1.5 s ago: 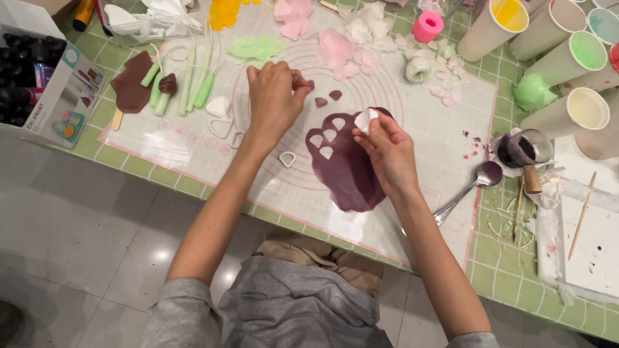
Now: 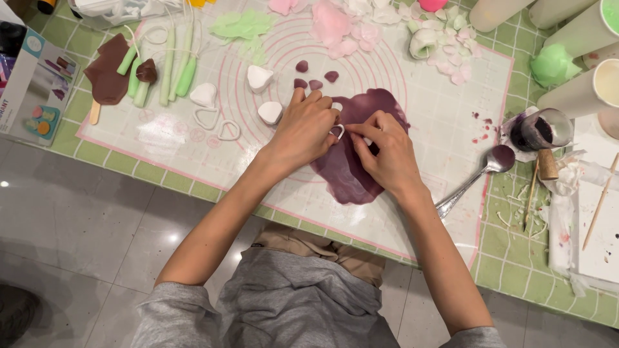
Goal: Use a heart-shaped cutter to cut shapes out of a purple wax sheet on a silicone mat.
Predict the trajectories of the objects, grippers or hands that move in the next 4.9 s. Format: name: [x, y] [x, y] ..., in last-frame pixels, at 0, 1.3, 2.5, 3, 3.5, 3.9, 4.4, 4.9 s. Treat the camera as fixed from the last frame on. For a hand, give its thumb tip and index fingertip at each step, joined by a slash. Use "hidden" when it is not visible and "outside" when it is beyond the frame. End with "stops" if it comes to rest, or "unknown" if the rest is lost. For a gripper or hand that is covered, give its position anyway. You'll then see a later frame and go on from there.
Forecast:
small white heart-shaped cutter: [337, 130] [334, 132] [338, 124] [358, 125] [355, 133] [352, 129] [302, 142] hidden
white hollow petal mold: [369, 140] hidden [386, 130] [389, 139] [386, 143] [388, 137] [387, 137] [382, 139]
purple wax petal: hidden hidden [338, 125] [344, 127] [350, 129] [356, 131] [362, 128] [355, 128]
left hand: [331, 139]/[332, 124] [327, 140]/[330, 124] [342, 136]/[334, 116] [351, 124]/[350, 118] [352, 130]/[349, 122] [349, 126]/[344, 122] [301, 136]/[302, 131] [348, 127]/[346, 123]
right hand: [354, 138]/[349, 128] [351, 147]/[344, 131] [366, 125]/[359, 110] [361, 135]/[361, 113] [359, 142]/[358, 121] [360, 133]/[360, 115] [363, 131]/[360, 132] [363, 132]/[354, 130]

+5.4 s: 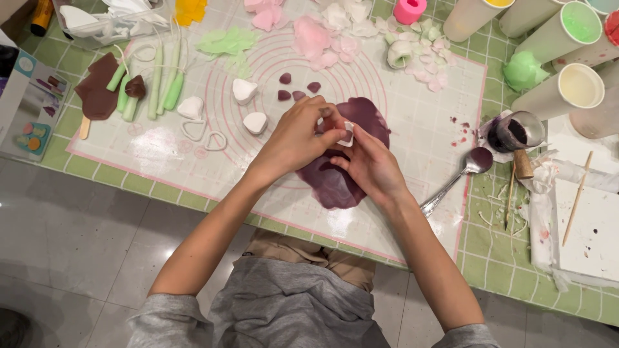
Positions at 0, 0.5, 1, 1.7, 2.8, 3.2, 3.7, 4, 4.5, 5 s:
white hollow petal mold: [346, 133] [344, 133] [340, 132] [347, 136] [357, 136] [355, 133] [348, 131] [348, 135] [350, 135] [381, 115]
white petal mold press: [255, 122] [255, 122] [259, 119] [342, 132] [357, 132] [352, 130] [267, 121] [258, 128] stops
purple wax petal: [345, 134] [343, 133] [340, 132] hidden hidden hidden [347, 130] [347, 134] [344, 135] [295, 70]
left hand: [344, 134]/[336, 132] [338, 133]/[334, 127] [265, 132]/[260, 107] [341, 148]/[352, 109] [352, 134]/[356, 121] [351, 154]/[352, 115] [284, 135]/[264, 118] [311, 133]/[309, 117] [339, 137]/[338, 129] [296, 82]/[290, 77]
right hand: [359, 127]/[337, 123] [357, 129]/[335, 118] [359, 126]/[334, 119] [364, 123]/[345, 126] [361, 137]/[355, 122] [362, 127]/[345, 113] [366, 128]/[344, 117] [366, 132]/[345, 123] [359, 134]/[348, 121] [399, 112]/[386, 95]

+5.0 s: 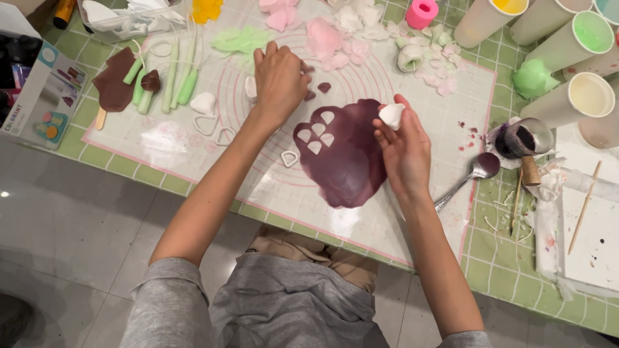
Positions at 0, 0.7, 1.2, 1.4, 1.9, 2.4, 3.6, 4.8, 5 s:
small white heart-shaped cutter: [289, 159] [289, 159] [289, 159] [289, 159] [289, 156] [339, 130] stops
white hollow petal mold: [391, 116] [402, 118] [399, 119] [401, 119] [398, 128] [374, 138] hidden [381, 140] [378, 142]
purple wax petal: [308, 69] [296, 99] [314, 80] stops
left hand: [308, 81]/[302, 76] [288, 117]/[291, 111] [314, 79]/[308, 76] [311, 74]/[307, 66] [289, 169]/[289, 152] [338, 140]/[337, 126] [329, 134]/[328, 131] [337, 136]/[338, 124] [338, 138]/[339, 121]
right hand: [409, 113]/[397, 97] [420, 114]/[405, 101] [417, 115]/[401, 104] [418, 114]/[403, 104] [403, 116]/[396, 114] [355, 145]/[347, 129] [349, 154]/[344, 135] [371, 136]/[363, 120] [365, 138]/[358, 123]

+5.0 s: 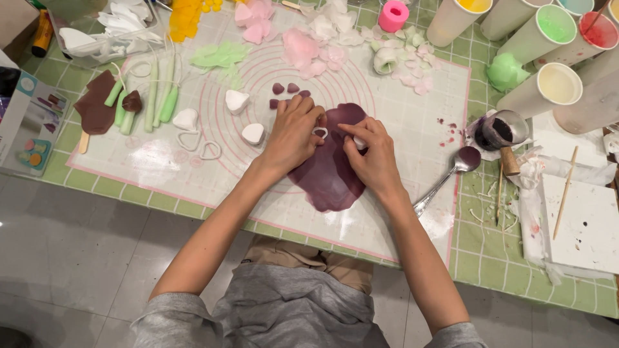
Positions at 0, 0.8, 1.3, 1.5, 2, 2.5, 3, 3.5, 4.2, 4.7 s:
small white heart-shaped cutter: [320, 133] [336, 132] [328, 137] [326, 139] hidden hidden hidden [266, 149] stops
white hollow petal mold: [360, 142] [361, 143] [361, 144] [361, 145] [362, 143] [344, 141] [336, 141] stops
white petal mold press: [252, 133] [252, 133] [252, 133] [252, 133] [252, 133] [252, 133] [252, 133] [252, 133] [289, 134] [315, 134]
purple wax petal: [320, 133] [336, 133] [333, 137] [332, 138] [338, 133] [328, 132] [334, 140] stops
left hand: [322, 141]/[321, 125] [334, 132]/[334, 124] [325, 137]/[325, 130] [327, 138]/[325, 134] [255, 156]/[269, 145] [322, 132]/[319, 130] [335, 142]/[326, 136] [339, 136]/[329, 133] [298, 123]/[293, 107] [318, 152]/[318, 109]
right hand: [347, 139]/[340, 126] [340, 141]/[338, 120] [337, 143]/[337, 125] [338, 143]/[336, 137] [339, 136]/[334, 135] [356, 125]/[331, 118] [348, 128]/[328, 127] [348, 130]/[326, 122] [349, 130]/[326, 124] [352, 126]/[326, 125]

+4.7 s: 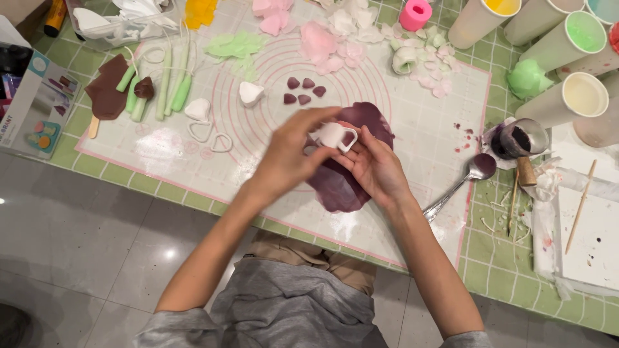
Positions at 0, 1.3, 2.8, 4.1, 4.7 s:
small white heart-shaped cutter: [278, 147] [278, 147] [278, 147] [278, 147] [294, 128]
white hollow petal mold: [346, 139] [359, 140] [357, 138] [384, 121] [395, 116]
white petal mold press: [331, 134] [358, 136] [253, 129] stops
purple wax petal: [347, 139] hidden [358, 137] [277, 86] [277, 86]
left hand: [331, 152]/[334, 108] [356, 138]/[361, 125] [312, 130]/[307, 114] [274, 88]/[266, 79] [303, 141]/[300, 126]
right hand: [367, 126]/[340, 124] [362, 141]/[353, 129] [375, 134]/[352, 126] [404, 119]/[390, 102] [394, 118]/[390, 100]

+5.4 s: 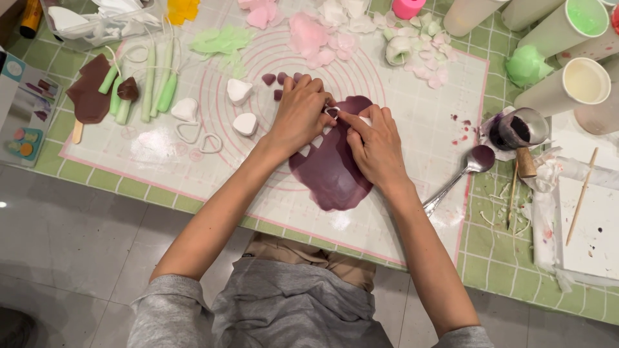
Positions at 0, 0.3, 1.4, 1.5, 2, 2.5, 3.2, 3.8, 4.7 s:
small white heart-shaped cutter: [332, 113] [333, 115] [337, 115] [336, 116] [331, 115] [343, 104] [350, 124] [330, 92] hidden
white hollow petal mold: [366, 121] [364, 122] hidden hidden hidden [372, 130] [386, 128] [398, 128] [371, 129]
purple wax petal: hidden hidden hidden hidden hidden [343, 105] [353, 125] [377, 114] [374, 127]
left hand: [333, 124]/[331, 107] [330, 113]/[331, 102] [334, 122]/[325, 115] [334, 123]/[327, 114] [332, 126]/[328, 112] [348, 111]/[340, 100] [348, 124]/[350, 119] [324, 87]/[329, 80] [372, 122]/[359, 112]
right hand: [353, 132]/[341, 114] [351, 133]/[340, 115] [345, 137]/[340, 118] [348, 135]/[343, 119] [382, 121]/[370, 105] [346, 135]/[356, 103] [351, 136]/[355, 117] [378, 117]/[373, 117] [387, 114]/[362, 104]

